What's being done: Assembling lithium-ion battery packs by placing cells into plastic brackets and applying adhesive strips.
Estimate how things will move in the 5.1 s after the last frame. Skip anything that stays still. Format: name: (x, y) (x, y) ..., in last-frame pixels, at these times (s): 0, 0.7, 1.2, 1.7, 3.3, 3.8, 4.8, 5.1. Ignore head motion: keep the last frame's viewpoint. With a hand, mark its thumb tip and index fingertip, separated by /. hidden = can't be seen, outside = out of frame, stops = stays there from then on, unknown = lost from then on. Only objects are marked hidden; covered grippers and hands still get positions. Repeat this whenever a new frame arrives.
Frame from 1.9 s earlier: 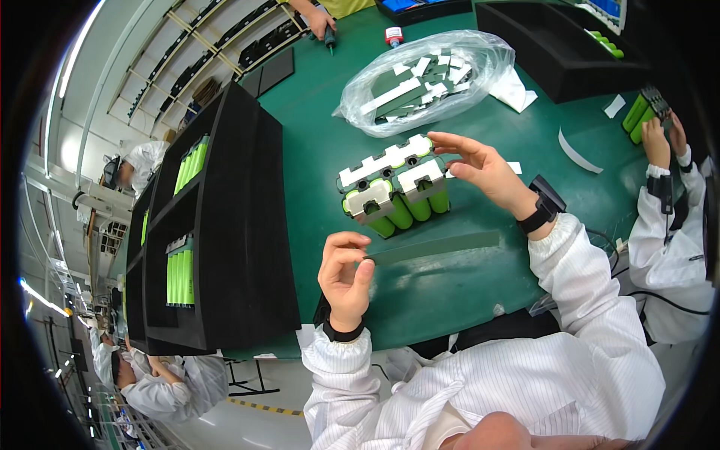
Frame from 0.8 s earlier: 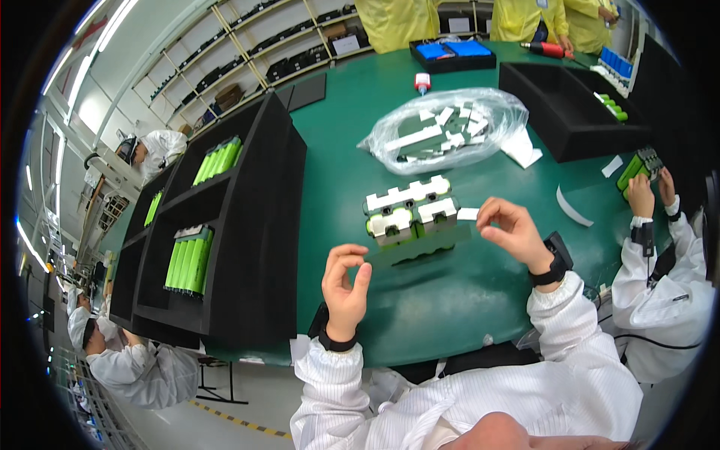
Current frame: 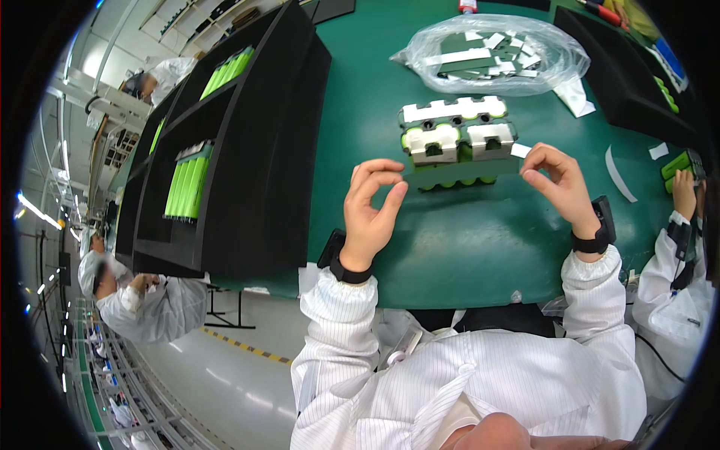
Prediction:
dark green adhesive strip: (461, 172) (458, 163) (461, 157) (456, 151) (459, 151) (460, 150) (465, 154) (466, 153)
left hand: (400, 184)/(398, 183) (401, 175)/(399, 173) (401, 166)/(398, 164) (393, 162)/(391, 157) (397, 161)/(397, 158) (399, 161)/(397, 160) (405, 161)/(402, 161) (406, 161)/(403, 160)
right hand: (525, 175)/(529, 175) (517, 164)/(520, 164) (521, 163)/(525, 162) (518, 157)/(519, 155) (518, 151)/(518, 152) (517, 147)/(525, 143) (521, 152)/(524, 152) (522, 150)/(526, 151)

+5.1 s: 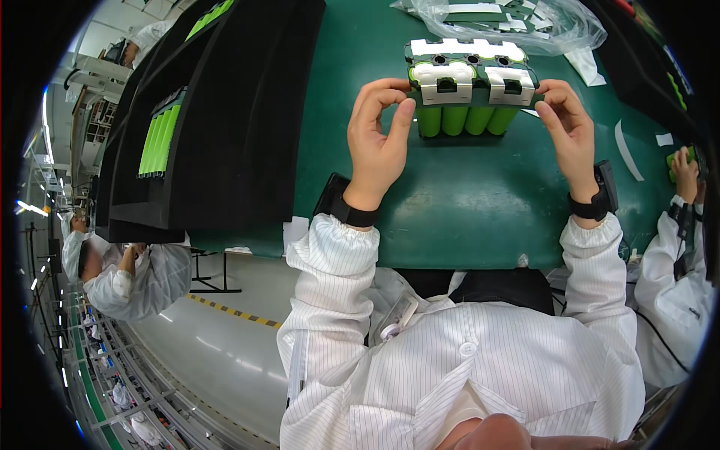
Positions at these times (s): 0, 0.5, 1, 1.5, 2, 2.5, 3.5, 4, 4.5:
dark green adhesive strip: (479, 99) (478, 97) (470, 99) (471, 98) (473, 95) (466, 96) (479, 96) (485, 93) (503, 92)
left hand: (410, 101)/(407, 102) (407, 100)/(404, 99) (400, 103)/(397, 100) (400, 102)/(398, 100) (404, 99)/(404, 99) (396, 98)/(400, 95) (410, 92)/(411, 96) (417, 86)/(416, 75) (419, 78)/(425, 57)
right hand: (539, 105)/(542, 107) (538, 106)/(540, 105) (534, 107)/(535, 106) (534, 105)/(534, 104) (536, 100)/(534, 98) (530, 95)/(526, 94) (534, 94)/(527, 93) (541, 89)/(525, 66) (552, 89)/(523, 72)

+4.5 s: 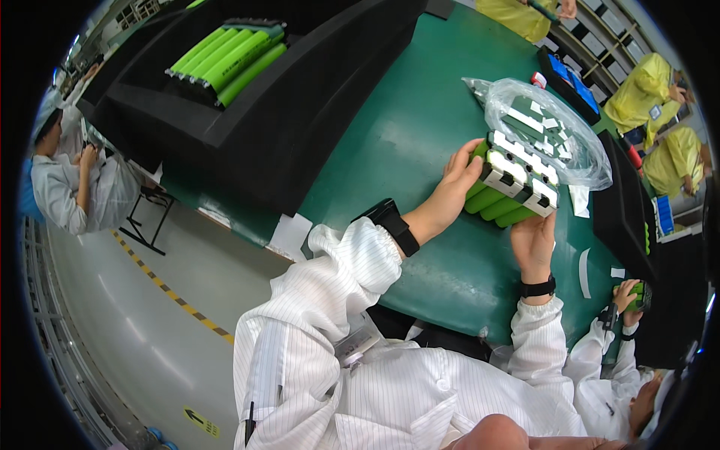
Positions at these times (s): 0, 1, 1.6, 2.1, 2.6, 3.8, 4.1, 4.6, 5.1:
dark green adhesive strip: (521, 197) (530, 200) (511, 195) (501, 195) (505, 195) (515, 196) stops
left hand: (473, 157)/(479, 141) (474, 154)/(485, 141) (491, 194)/(497, 126) (475, 191)/(487, 138) (485, 192)/(487, 136) (471, 175)/(482, 162) (473, 176)/(483, 163) (478, 176)/(488, 163) (469, 153)/(471, 141)
right hand: (554, 209)/(539, 187) (555, 212)/(544, 191) (521, 209)/(552, 154) (515, 208)/(541, 160) (519, 210)/(539, 163) (529, 207)/(545, 162) (532, 206)/(547, 162) stops

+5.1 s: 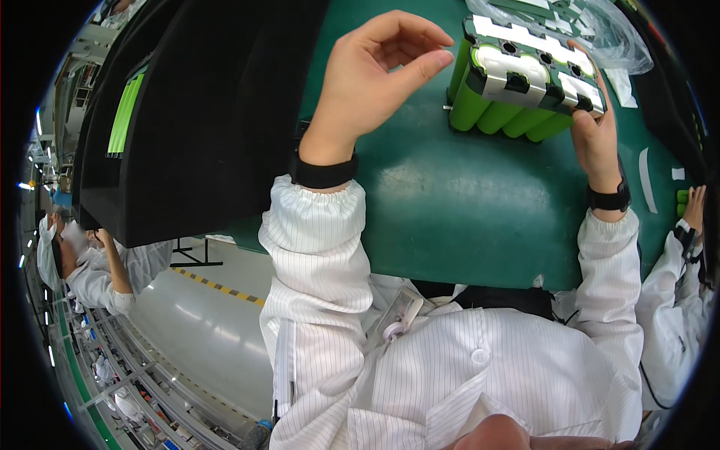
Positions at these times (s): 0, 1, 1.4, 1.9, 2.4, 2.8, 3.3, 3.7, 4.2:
green cell battery pack: (524, 79) (526, 91) (525, 86) (511, 78) (491, 79) (440, 75) (490, 77) stops
dark green adhesive strip: (550, 100) (546, 95) (549, 95) (510, 100) (465, 87) stops
left hand: (449, 59)/(445, 42) (469, 83)/(458, 44) (468, 85)/(458, 49) (444, 71)/(435, 29) (393, 63)/(416, 45) (369, 73)/(393, 42) (373, 73)/(411, 45) (373, 76)/(417, 50) (407, 85)/(419, 51)
right hand: (577, 110)/(572, 48) (581, 104)/(577, 60) (580, 104)/(575, 57) (583, 131)/(551, 62) (572, 99)/(530, 53) unknown

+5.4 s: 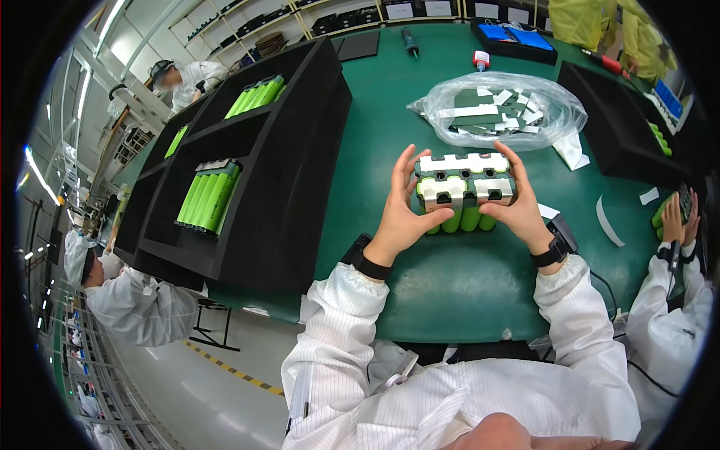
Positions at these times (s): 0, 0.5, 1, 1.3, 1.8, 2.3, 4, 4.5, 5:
green cell battery pack: (464, 190) (462, 187) (455, 190) (431, 193) (411, 206) (438, 210) (477, 191) (483, 186) (456, 196)
dark green adhesive strip: (469, 201) (470, 199) (453, 203) hidden hidden hidden hidden hidden hidden
left hand: (452, 213)/(415, 146) (454, 207)/(429, 150) (438, 224)/(427, 182) (398, 195)/(391, 184) (397, 186)/(412, 192) (375, 166)/(414, 167) (452, 221)/(424, 181) (455, 221)/(426, 180) (442, 228)/(410, 188)
right hand: (479, 210)/(496, 144) (479, 204)/(491, 149) (476, 228)/(480, 182) (453, 257)/(464, 223) (451, 239)/(461, 182) (452, 249)/(466, 194) (506, 214)/(518, 166) (516, 209)/(519, 184) (486, 221)/(499, 175)

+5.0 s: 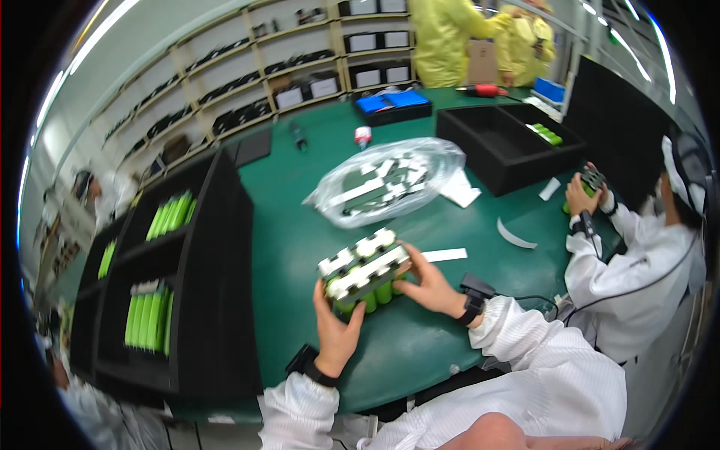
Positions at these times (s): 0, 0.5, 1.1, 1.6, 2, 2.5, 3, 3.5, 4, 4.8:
green cell battery pack: (364, 273) (362, 275) (357, 277) (378, 268) (373, 264) (371, 265) (370, 267) (355, 286) stops
white-backed adhesive strip: (443, 255) (443, 255) (443, 255) (443, 255) (443, 255) (443, 255) (424, 260) (440, 255) (373, 362) (417, 323)
left hand: (361, 305)/(323, 279) (351, 303)/(333, 284) (356, 308)/(349, 290) (374, 297)/(339, 263) (375, 294)/(339, 260) (375, 291)/(344, 259) (372, 293)/(332, 261) (342, 306)/(324, 296) (413, 283)/(401, 285) (375, 308)/(375, 308)
right hand: (399, 285)/(398, 242) (385, 299)/(389, 249) (386, 301)/(390, 253) (416, 289)/(404, 258) (443, 249)/(430, 228) (445, 243)/(431, 226) (441, 235)/(437, 231) (452, 219)/(446, 205) (422, 273)/(412, 263) (436, 268)/(423, 253)

